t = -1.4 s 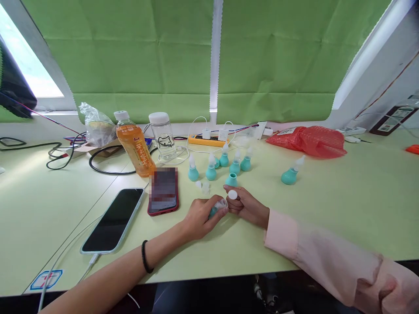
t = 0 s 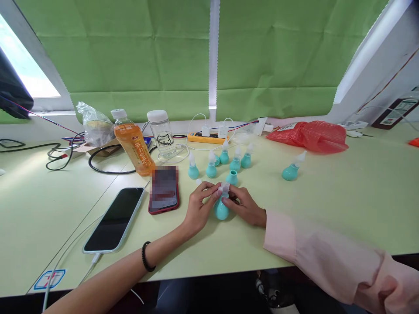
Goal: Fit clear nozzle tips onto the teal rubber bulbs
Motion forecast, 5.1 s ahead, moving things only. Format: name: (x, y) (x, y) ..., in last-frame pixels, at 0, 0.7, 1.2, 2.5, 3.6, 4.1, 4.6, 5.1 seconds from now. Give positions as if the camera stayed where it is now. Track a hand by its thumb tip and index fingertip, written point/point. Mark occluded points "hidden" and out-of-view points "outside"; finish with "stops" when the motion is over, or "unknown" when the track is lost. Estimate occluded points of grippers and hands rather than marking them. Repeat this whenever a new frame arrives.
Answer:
teal rubber bulb: (222, 209) (232, 211) (235, 210) (239, 209) (241, 209) (238, 207) stops
left hand: (220, 192)/(225, 183) (220, 193)/(222, 194) (217, 194)/(220, 195) (221, 196)/(222, 197) (221, 197)/(224, 196) (220, 195)/(221, 195) stops
right hand: (221, 201)/(221, 199) (227, 197)/(227, 201) (228, 197)/(233, 201) (229, 195)/(237, 199) (229, 194)/(232, 203) (229, 192)/(231, 201) (229, 192)/(231, 201) (229, 193)/(233, 198)

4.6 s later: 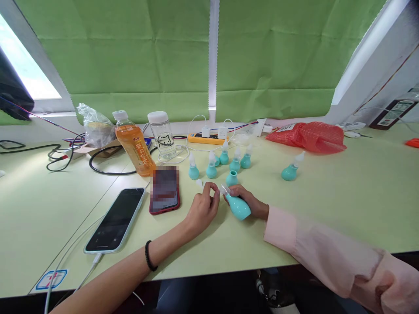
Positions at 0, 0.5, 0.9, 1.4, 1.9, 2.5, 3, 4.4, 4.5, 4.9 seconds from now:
teal rubber bulb: (239, 208) (237, 207) (239, 206) (234, 210) (229, 208) (231, 208) (241, 194) (244, 175) stops
teal rubber bulb: (235, 166) (235, 166) (235, 166) (235, 166) (235, 166) (235, 166) (235, 166) (234, 167) (235, 167) (253, 176)
clear nozzle tip: (225, 191) (226, 189) (229, 187) (230, 188) (217, 207) (217, 205) (221, 197) (215, 189) (216, 189) hidden
clear nozzle tip: (237, 154) (237, 154) (237, 154) (237, 154) (237, 154) (237, 154) (237, 154) (236, 155) (237, 155) (249, 159)
left hand: (219, 193)/(219, 193) (220, 194)/(220, 195) (215, 194)/(216, 194) (210, 189)/(216, 191) (223, 196)/(213, 209) (222, 198)/(212, 208) (223, 193)/(217, 207) (217, 203)/(224, 190) (217, 203)/(224, 190) (219, 195)/(219, 192)
right hand: (229, 192)/(231, 200) (229, 193)/(233, 198) (233, 189)/(233, 196) (228, 196)/(228, 200) (219, 215)/(220, 212) (217, 217)/(224, 215) (232, 196)/(234, 195) (234, 174)/(232, 160) (233, 174)/(232, 160) (241, 178)/(241, 166)

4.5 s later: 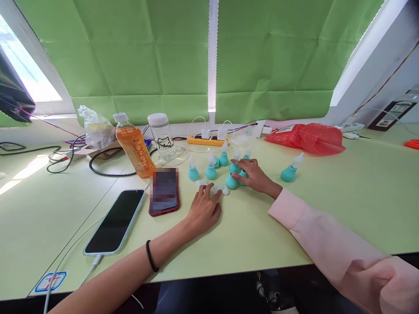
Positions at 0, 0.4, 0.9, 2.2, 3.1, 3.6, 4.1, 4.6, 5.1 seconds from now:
teal rubber bulb: (234, 168) (252, 177) (236, 208) (237, 195) (238, 200) (240, 199) (235, 201) (233, 207) (259, 171)
clear nozzle tip: (236, 156) (249, 160) (219, 198) (224, 192) (225, 199) (224, 202) (218, 201) (219, 211) hidden
left hand: (217, 205)/(224, 192) (219, 196)/(219, 194) (211, 185)/(209, 205) (220, 195)/(223, 193) (223, 202)/(224, 206) (209, 187)/(210, 189) (221, 197)/(220, 200) (222, 195)/(217, 215) (226, 202)/(214, 207)
right hand: (233, 176)/(232, 161) (240, 179)/(241, 168) (234, 213)/(222, 210) (235, 198)/(225, 196) (237, 202)/(228, 206) (238, 202)/(229, 201) (229, 207)/(222, 199) (229, 220)/(226, 214) (260, 166)/(260, 159)

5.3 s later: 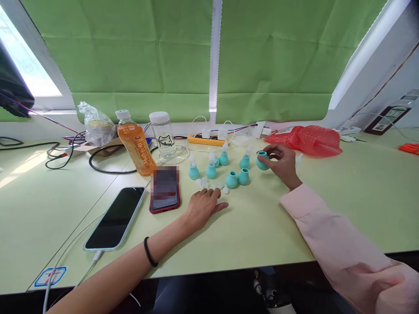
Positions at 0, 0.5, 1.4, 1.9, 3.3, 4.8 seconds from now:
teal rubber bulb: (262, 160) (251, 169) stops
teal rubber bulb: (287, 175) (287, 175) (226, 221) (241, 208) (234, 205) (239, 206)
clear nozzle tip: (299, 159) (274, 174) (233, 198) (235, 189) (221, 201) (227, 196)
left hand: (226, 204)/(217, 199) (220, 201)/(214, 194) (230, 215)/(226, 205) (220, 208)/(219, 208) (210, 192)/(216, 189) (223, 201)/(224, 199)
right hand: (259, 157)/(264, 152) (270, 152)/(278, 141) (226, 206)/(232, 178) (235, 184)/(225, 181) (226, 210)/(219, 198) (228, 204)/(223, 196)

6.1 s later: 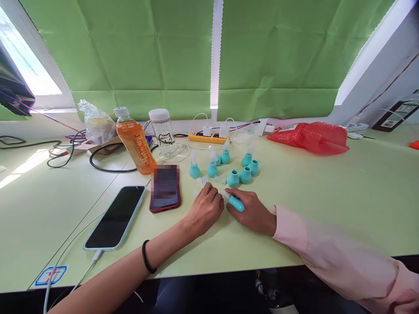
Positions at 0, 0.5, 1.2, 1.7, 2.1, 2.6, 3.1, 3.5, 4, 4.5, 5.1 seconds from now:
teal rubber bulb: (236, 204) (239, 199) (236, 204) (242, 195) (234, 205) (234, 215) (243, 201) (254, 173) (231, 161) (228, 167) (228, 167)
clear nozzle tip: (226, 196) (228, 190) (225, 194) (230, 185) (222, 202) (223, 212) (217, 203) (224, 196) (220, 194) stops
left hand: (222, 197)/(221, 205) (225, 198)/(225, 201) (223, 197)/(221, 204) (210, 189)/(211, 190) (221, 193)/(223, 192) (224, 198)/(214, 212) (218, 188)/(212, 206) (220, 202)/(222, 197) (185, 204)/(194, 198) (176, 204)/(181, 211) (210, 193)/(216, 190)
right hand: (230, 203)/(223, 193) (231, 199)/(227, 190) (229, 202)/(225, 191) (231, 197)/(229, 180) (223, 210)/(223, 204) (222, 223)/(223, 216) (231, 207)/(233, 200) (248, 171)/(244, 164) (227, 160)/(228, 156) (242, 148)/(244, 145) (248, 157)/(251, 149)

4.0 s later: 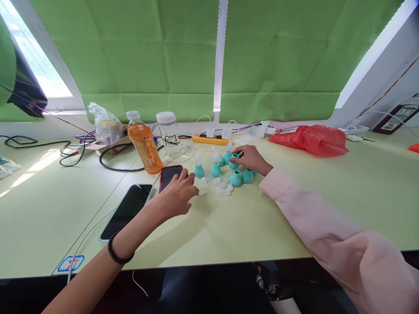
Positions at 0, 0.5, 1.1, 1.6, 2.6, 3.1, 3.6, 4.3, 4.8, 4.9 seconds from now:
teal rubber bulb: (249, 161) (249, 161) (248, 162) (253, 177) (234, 208) (235, 201) (236, 199) (235, 203) (237, 198) (238, 198)
left hand: (190, 201)/(199, 196) (182, 201)/(186, 208) (214, 192)/(219, 189) (216, 192)/(215, 197) (213, 192)/(217, 183) (220, 202)/(226, 196) (221, 195)/(224, 196) (217, 197)/(218, 198) (221, 196)/(225, 186) (221, 198)/(227, 191)
right hand: (230, 161)/(231, 156) (245, 149)/(246, 146) (250, 158)/(253, 150) (251, 174)/(249, 168) (223, 214)/(225, 202) (225, 204)/(224, 197) (226, 201)/(228, 194) (228, 203)/(228, 198) (227, 201)/(228, 195) (227, 201)/(228, 195)

